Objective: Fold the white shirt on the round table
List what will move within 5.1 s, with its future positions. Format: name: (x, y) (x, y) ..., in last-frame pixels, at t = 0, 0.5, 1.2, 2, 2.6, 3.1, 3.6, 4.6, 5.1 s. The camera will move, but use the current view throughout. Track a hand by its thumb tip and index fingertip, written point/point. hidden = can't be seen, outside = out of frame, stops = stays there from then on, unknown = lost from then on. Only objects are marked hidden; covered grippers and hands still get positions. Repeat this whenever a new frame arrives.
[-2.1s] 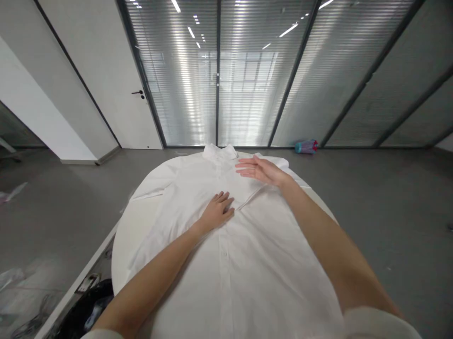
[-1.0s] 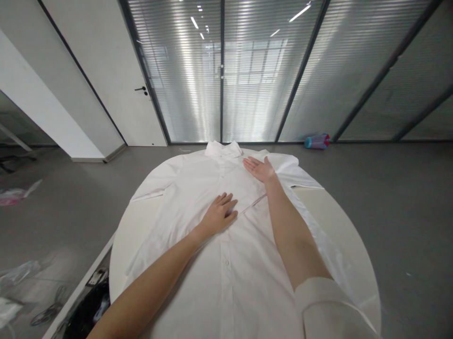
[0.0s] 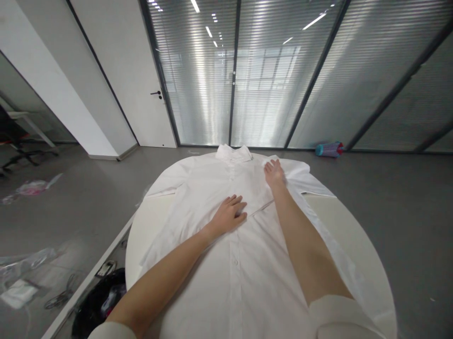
left hand: (245, 214)/(246, 205) (237, 197)/(238, 190) (147, 188)/(155, 186) (134, 173)/(132, 170) (226, 221)/(237, 208) (190, 188)/(189, 183) (186, 189)/(187, 190) (185, 189)/(186, 187) (200, 162)/(198, 167)
right hand: (278, 160)/(269, 156) (293, 198)/(286, 201) (316, 198)/(307, 200) (318, 198)/(306, 202) (291, 206)/(287, 205) (248, 175)/(247, 171) unknown

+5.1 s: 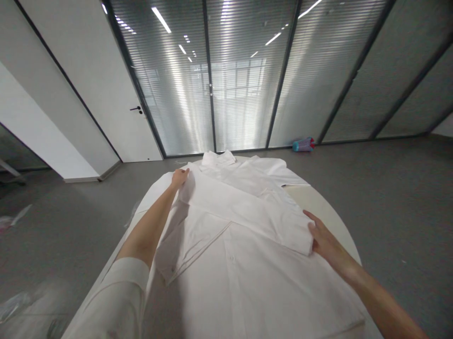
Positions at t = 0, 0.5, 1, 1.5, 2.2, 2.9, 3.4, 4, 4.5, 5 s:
left hand: (188, 170)/(187, 175) (185, 169)/(182, 169) (188, 168)/(184, 165) (196, 176)/(195, 172) (191, 193)/(195, 186) (174, 197)/(178, 197) (203, 187)/(203, 180) (198, 176)/(195, 172) (206, 163)/(201, 158) (209, 166)/(211, 163)

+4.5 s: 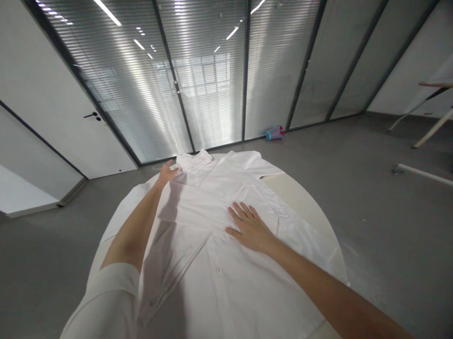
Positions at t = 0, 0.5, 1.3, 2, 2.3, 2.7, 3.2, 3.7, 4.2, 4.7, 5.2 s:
white long-sleeved shirt: (212, 224) (212, 222) (212, 222) (212, 223) (211, 222) (211, 222) (212, 227) (212, 227) (212, 231) (206, 235) (201, 237)
left hand: (180, 168)/(174, 163) (184, 170)/(186, 167) (197, 175)/(201, 174) (218, 171)/(213, 171) (214, 167)/(211, 163) (202, 167)/(193, 164) (206, 176)/(207, 171) (323, 285)/(346, 284) (309, 286)/(302, 284) (257, 313)/(255, 311) outside

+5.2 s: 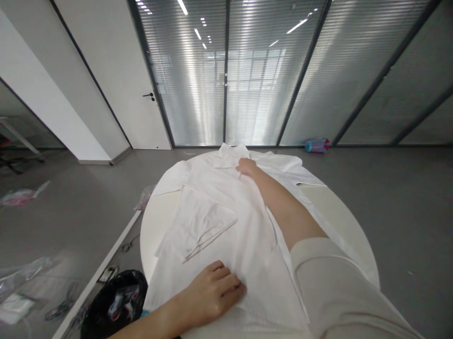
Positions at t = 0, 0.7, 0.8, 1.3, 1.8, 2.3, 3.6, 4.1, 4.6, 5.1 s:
left hand: (241, 295)/(243, 292) (238, 302)/(238, 297) (237, 306)/(240, 299) (237, 310)/(238, 306) (274, 278)/(273, 260) (293, 321)/(295, 291) unknown
right hand: (237, 168)/(240, 165) (234, 165)/(238, 163) (234, 163)/(237, 161) (233, 164)/(234, 166) (228, 166)/(233, 158) (227, 165)/(234, 159) (158, 302)/(152, 300) (159, 288)/(170, 286) (224, 301)/(234, 308) (237, 311)/(243, 313)

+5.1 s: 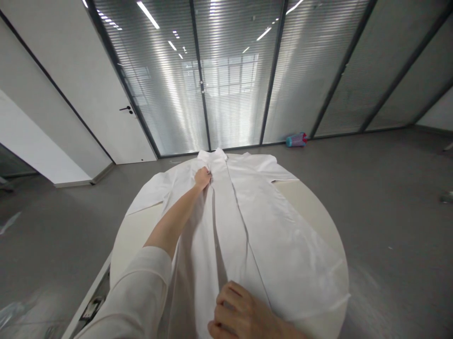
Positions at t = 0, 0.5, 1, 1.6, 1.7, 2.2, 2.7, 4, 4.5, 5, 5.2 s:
white long-sleeved shirt: (215, 222) (215, 221) (216, 222) (216, 222) (216, 226) (216, 226) (216, 226) (216, 226) (213, 202) stops
left hand: (209, 174)/(208, 172) (211, 169)/(208, 166) (218, 172)/(216, 167) (233, 195)/(237, 188) (240, 211)/(245, 202) (250, 313)/(265, 291) (164, 323)/(194, 304) (181, 292)/(201, 270) (188, 222)/(179, 236) (188, 236)/(179, 248) (185, 232)/(180, 246)
right hand: (208, 330)/(215, 330) (209, 338)/(221, 330) outside/(223, 331) outside (228, 327)/(226, 320) (261, 276)/(248, 274) (273, 306)/(249, 302) (259, 262)/(234, 260) (239, 224)/(239, 218) (243, 228)/(243, 212) (244, 230)/(242, 213)

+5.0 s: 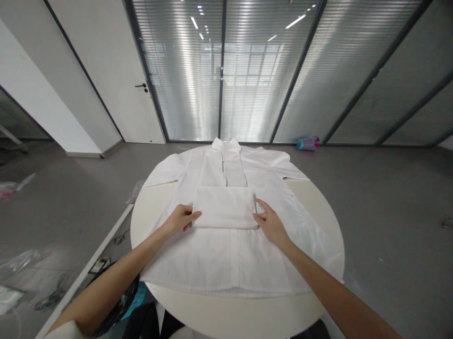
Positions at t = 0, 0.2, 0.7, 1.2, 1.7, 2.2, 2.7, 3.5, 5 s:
left hand: (204, 212)/(194, 221) (202, 208)/(194, 220) (201, 195)/(202, 188) (222, 208)/(222, 194) (224, 215)/(224, 196) (222, 211)/(222, 195) (221, 211)/(221, 195) (218, 231)/(225, 223) (221, 231)/(217, 234)
right hand: (254, 214)/(254, 201) (254, 215)/(253, 201) (243, 202)/(240, 190) (226, 211)/(227, 195) stops

